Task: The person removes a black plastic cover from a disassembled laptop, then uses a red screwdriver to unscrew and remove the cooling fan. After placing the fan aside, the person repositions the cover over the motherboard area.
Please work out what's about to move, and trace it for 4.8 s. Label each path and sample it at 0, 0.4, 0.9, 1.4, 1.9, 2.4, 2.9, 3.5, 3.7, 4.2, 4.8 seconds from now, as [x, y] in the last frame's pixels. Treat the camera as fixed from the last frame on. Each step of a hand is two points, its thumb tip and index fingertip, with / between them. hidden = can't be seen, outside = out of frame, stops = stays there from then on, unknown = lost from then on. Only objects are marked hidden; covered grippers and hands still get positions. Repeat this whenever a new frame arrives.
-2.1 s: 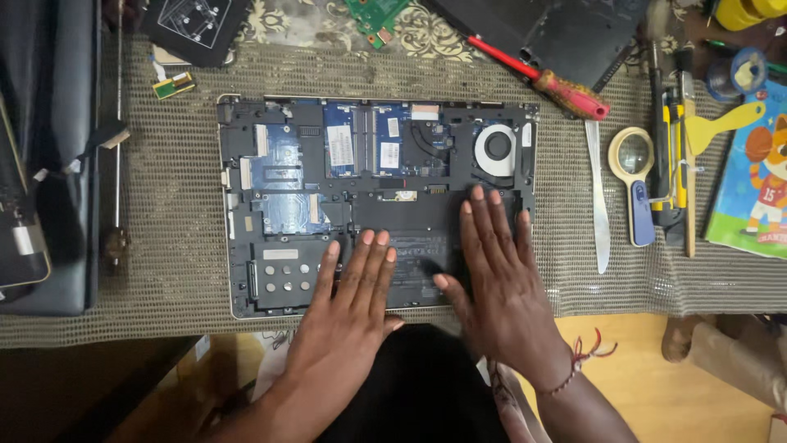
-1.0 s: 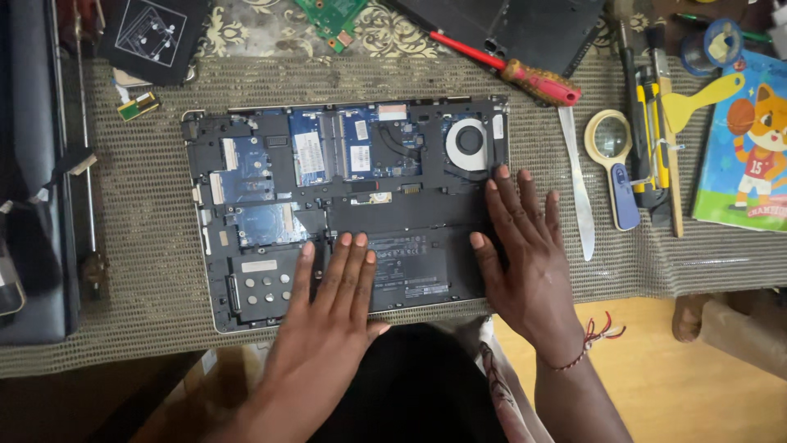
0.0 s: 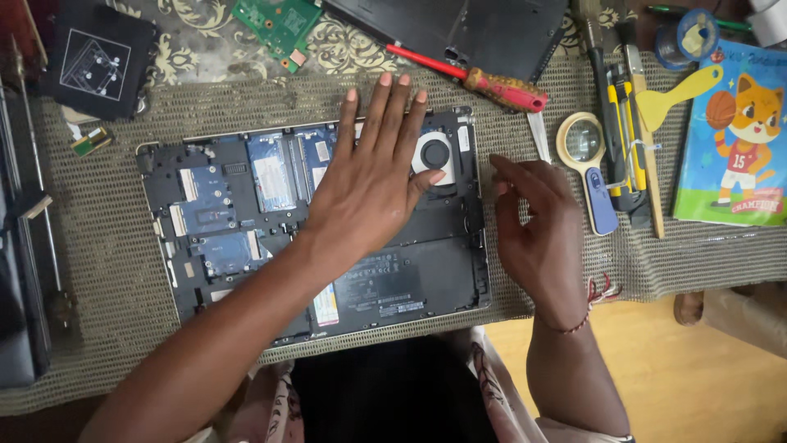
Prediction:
black plastic laptop cover frame: [317, 225] [317, 225] [317, 225] [317, 225] [315, 220] [315, 222] [315, 222] [318, 220] [319, 221] [320, 224] [325, 275]
left hand: [445, 174]/[422, 94] [461, 206]/[433, 94] [459, 196]/[435, 92] [459, 195]/[435, 91] [450, 200]/[436, 101] [448, 202]/[438, 102] [445, 212]/[441, 102] [445, 205]/[448, 111] [446, 206]/[447, 109] [454, 203]/[443, 92] [378, 213]/[326, 33]
right hand: [506, 186]/[490, 159] [489, 179]/[475, 153] [474, 178]/[477, 144] [474, 180]/[478, 142] [488, 172]/[481, 143] [490, 166]/[482, 138] [486, 172]/[475, 155] [487, 170]/[478, 145] [490, 168]/[479, 145] [480, 178]/[480, 142] [477, 177]/[479, 140]

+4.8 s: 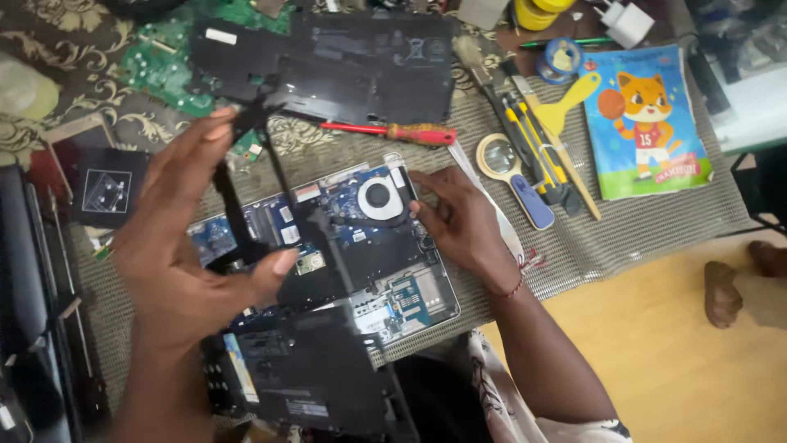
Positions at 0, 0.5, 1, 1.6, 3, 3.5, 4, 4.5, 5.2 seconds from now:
black plastic laptop cover frame: [280, 302] [282, 308] [290, 288] [226, 188] [212, 187] stops
left hand: [295, 241]/[220, 139] [310, 265]/[236, 160] [331, 237]/[281, 132] [238, 80]/[175, 32] [383, 222]/[373, 196] [381, 227]/[368, 194] [379, 231]/[372, 222] [374, 232]/[371, 221] [375, 234]/[377, 217]
right hand: [413, 204]/[408, 175] [413, 206]/[404, 164] [417, 217]/[399, 166] [418, 212]/[399, 167] [403, 217]/[399, 171] [407, 208]/[398, 170] [413, 196]/[397, 139] [419, 200]/[402, 147] [433, 204]/[413, 139]

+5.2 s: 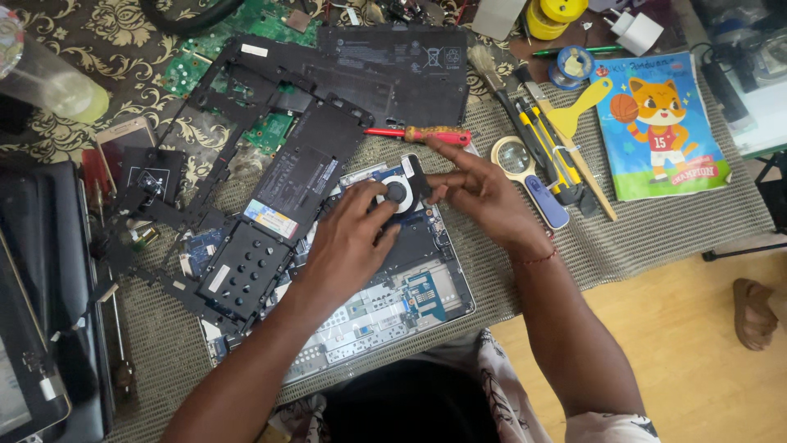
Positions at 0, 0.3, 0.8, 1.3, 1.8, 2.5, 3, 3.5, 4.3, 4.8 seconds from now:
left hand: [393, 228]/[395, 212] [405, 219]/[407, 197] [414, 224]/[412, 196] [409, 226]/[414, 211] [409, 242]/[412, 221] [392, 270]/[393, 224] [393, 274]/[391, 225] [393, 275]/[393, 224] [405, 276]/[404, 223] [404, 272]/[404, 219]
right hand: [449, 199]/[429, 137] [440, 192]/[421, 140] [420, 184]/[408, 155] [422, 192]/[408, 170] [422, 195]/[401, 171] [421, 194]/[396, 172] [417, 192]/[396, 165] [415, 196]/[401, 165] stops

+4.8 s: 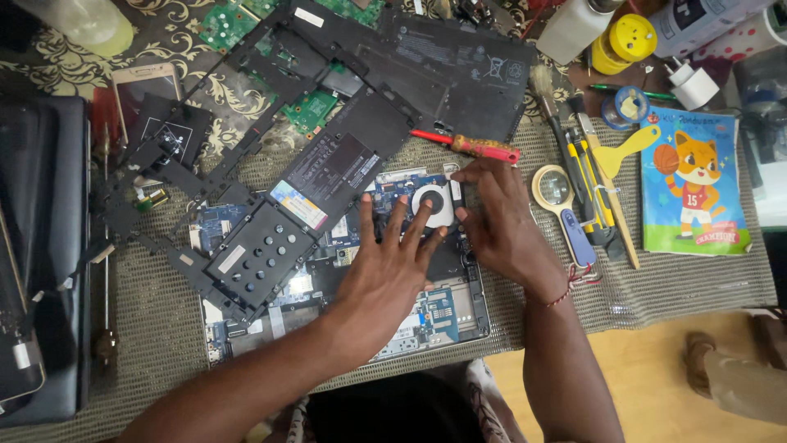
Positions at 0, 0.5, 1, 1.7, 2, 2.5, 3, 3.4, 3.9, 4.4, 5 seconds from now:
left hand: [430, 287]/[439, 232] [434, 291]/[444, 226] [435, 286]/[448, 230] [427, 275]/[444, 223] [434, 274]/[447, 222] [434, 282]/[446, 223] [439, 277]/[446, 221] [438, 271]/[448, 219] [441, 239]/[443, 211] [444, 227]/[448, 200] [441, 232]/[448, 202]
right hand: [458, 210]/[452, 182] [456, 203]/[450, 178] [457, 199]/[445, 177] [454, 199]/[448, 177] [451, 198]/[447, 177] [454, 198]/[449, 179] [456, 198]/[450, 179] [451, 193]/[450, 176] stops

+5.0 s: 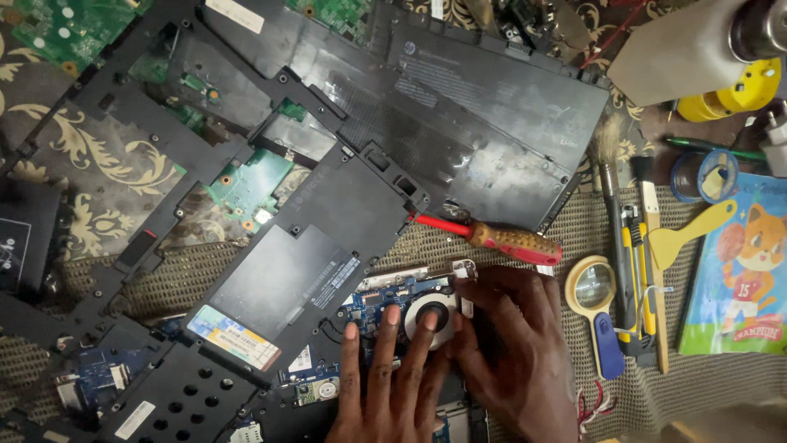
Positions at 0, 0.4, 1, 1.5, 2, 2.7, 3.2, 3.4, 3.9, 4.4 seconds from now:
left hand: [443, 389]/[454, 328] [448, 387]/[449, 334] [453, 390]/[451, 336] [451, 393]/[460, 345] [440, 430]/[463, 355] [426, 398]/[447, 338] [401, 374]/[452, 337] [402, 367]/[440, 334] [370, 371]/[451, 351] [361, 373]/[459, 343]
right hand: [460, 315]/[458, 288] [468, 312]/[464, 282] [478, 321]/[471, 286] [472, 320]/[473, 292] [477, 327]/[476, 294] [480, 379]/[476, 312] [477, 392]/[475, 328] [478, 398]/[473, 328] [476, 400]/[471, 328] [475, 384]/[474, 320]

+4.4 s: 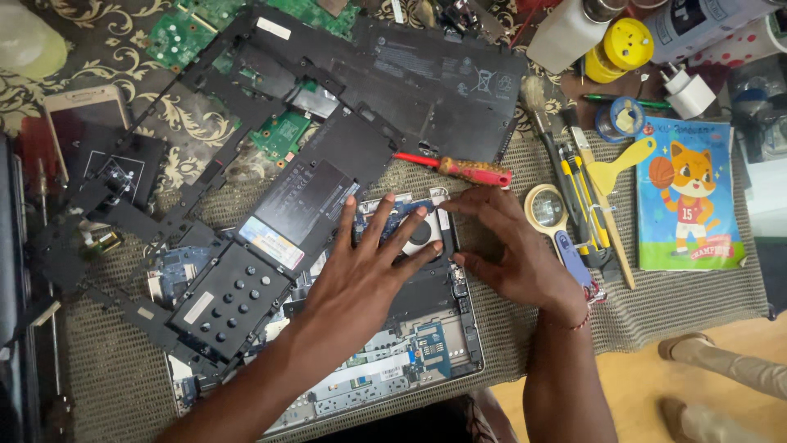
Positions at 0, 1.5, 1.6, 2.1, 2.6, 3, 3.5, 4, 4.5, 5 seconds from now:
red screwdriver: [448, 166] [448, 166] [448, 166] [448, 166] [483, 165] [529, 185] [490, 166] stops
left hand: [368, 285]/[440, 242] [366, 285]/[443, 246] [369, 285]/[442, 245] [381, 283]/[438, 252] stops
right hand: [451, 256]/[443, 205] [591, 285]/[586, 283] [584, 282]/[585, 283] [522, 233]/[534, 192] [513, 191]/[520, 151] [570, 169]/[607, 131] [502, 153]/[542, 105] [500, 153]/[534, 106] stops

